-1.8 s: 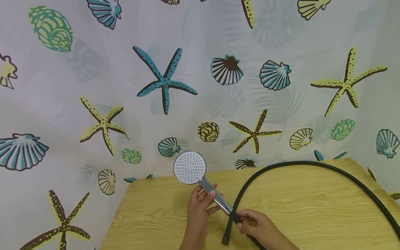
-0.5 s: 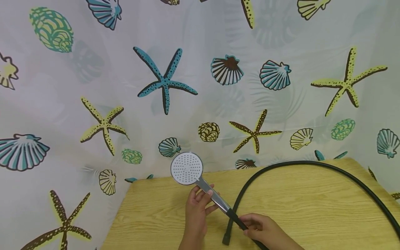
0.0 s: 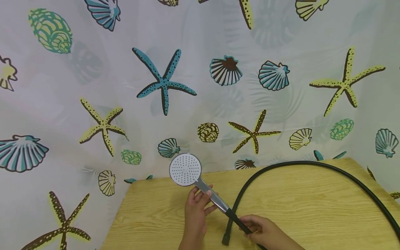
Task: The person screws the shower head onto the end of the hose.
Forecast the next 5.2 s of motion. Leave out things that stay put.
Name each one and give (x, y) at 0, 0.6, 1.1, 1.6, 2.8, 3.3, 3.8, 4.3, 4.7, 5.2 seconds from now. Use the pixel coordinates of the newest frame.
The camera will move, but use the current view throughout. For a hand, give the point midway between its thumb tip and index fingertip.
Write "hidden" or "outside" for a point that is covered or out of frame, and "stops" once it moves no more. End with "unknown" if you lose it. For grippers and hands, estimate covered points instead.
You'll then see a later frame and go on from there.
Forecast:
chrome handheld shower head: (193, 178) (191, 178) (190, 179) (190, 180) (187, 182) (189, 184) (190, 187) (192, 190) (193, 192) (195, 193)
left hand: (196, 180) (195, 181) (194, 181) (193, 181) (191, 183) (191, 185) (192, 187) (192, 189) (193, 192) (196, 194)
right hand: (227, 217) (229, 221) (229, 221) (229, 221) (227, 220) (227, 222) (228, 225) (229, 226) stops

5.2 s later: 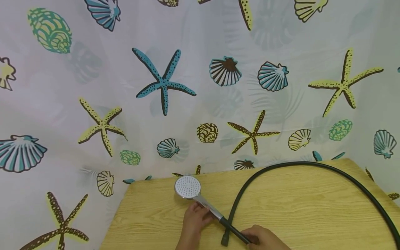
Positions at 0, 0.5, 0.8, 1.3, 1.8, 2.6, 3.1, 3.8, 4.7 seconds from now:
left hand: (195, 195) (195, 196) (195, 197) (196, 198) (195, 197) (205, 206) (208, 212) (212, 215) (204, 215)
right hand: (229, 230) (227, 229) (226, 229) (225, 229) (224, 228) (222, 229) (221, 229) (221, 231) (224, 236)

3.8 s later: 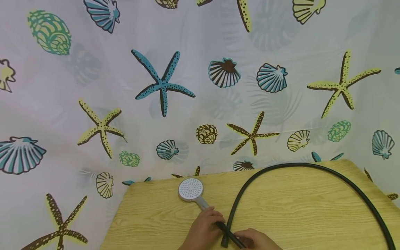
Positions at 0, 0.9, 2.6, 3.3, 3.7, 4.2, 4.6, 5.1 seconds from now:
chrome handheld shower head: (196, 196) (190, 197) (184, 196) (178, 196) stops
left hand: (211, 216) (204, 217) (195, 218) (192, 215) stops
right hand: (221, 233) (224, 237) outside unknown

